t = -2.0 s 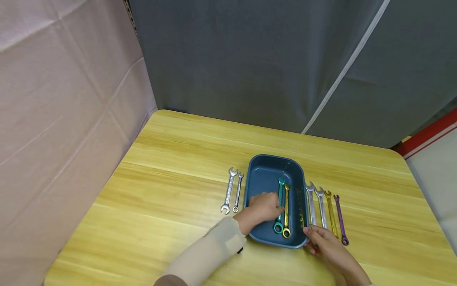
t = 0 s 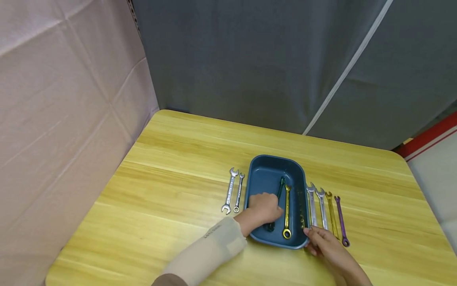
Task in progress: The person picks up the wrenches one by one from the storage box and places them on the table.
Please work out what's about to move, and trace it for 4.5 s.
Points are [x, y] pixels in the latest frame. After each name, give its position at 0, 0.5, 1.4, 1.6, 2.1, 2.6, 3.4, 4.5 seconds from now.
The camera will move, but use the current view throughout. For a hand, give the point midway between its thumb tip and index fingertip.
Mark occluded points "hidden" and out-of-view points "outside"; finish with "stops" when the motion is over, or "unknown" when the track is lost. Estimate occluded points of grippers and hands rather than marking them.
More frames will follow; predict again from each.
green ratchet wrench: [277, 203] [283, 201] [283, 190] [283, 189] [269, 183] [249, 182] [226, 183] [220, 186]
left hand: [277, 214] [280, 209] [279, 200] [279, 199] [265, 195] [245, 192] [222, 193] [216, 194]

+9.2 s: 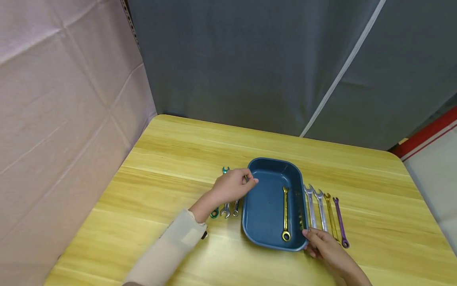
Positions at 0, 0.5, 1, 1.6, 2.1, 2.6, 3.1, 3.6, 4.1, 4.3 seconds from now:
left hand: [256, 186] [280, 200] [290, 210] [289, 219] [285, 222] stops

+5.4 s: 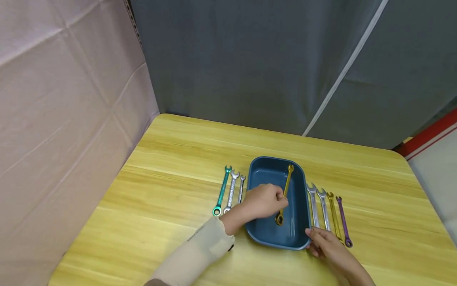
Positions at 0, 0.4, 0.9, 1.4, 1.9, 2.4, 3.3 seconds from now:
gold ratchet wrench: [286, 194] [271, 184] [249, 179] [229, 178] [219, 181] [214, 184] hidden
left hand: [280, 204] [266, 194] [246, 188] [226, 189] [214, 192] [208, 192] unknown

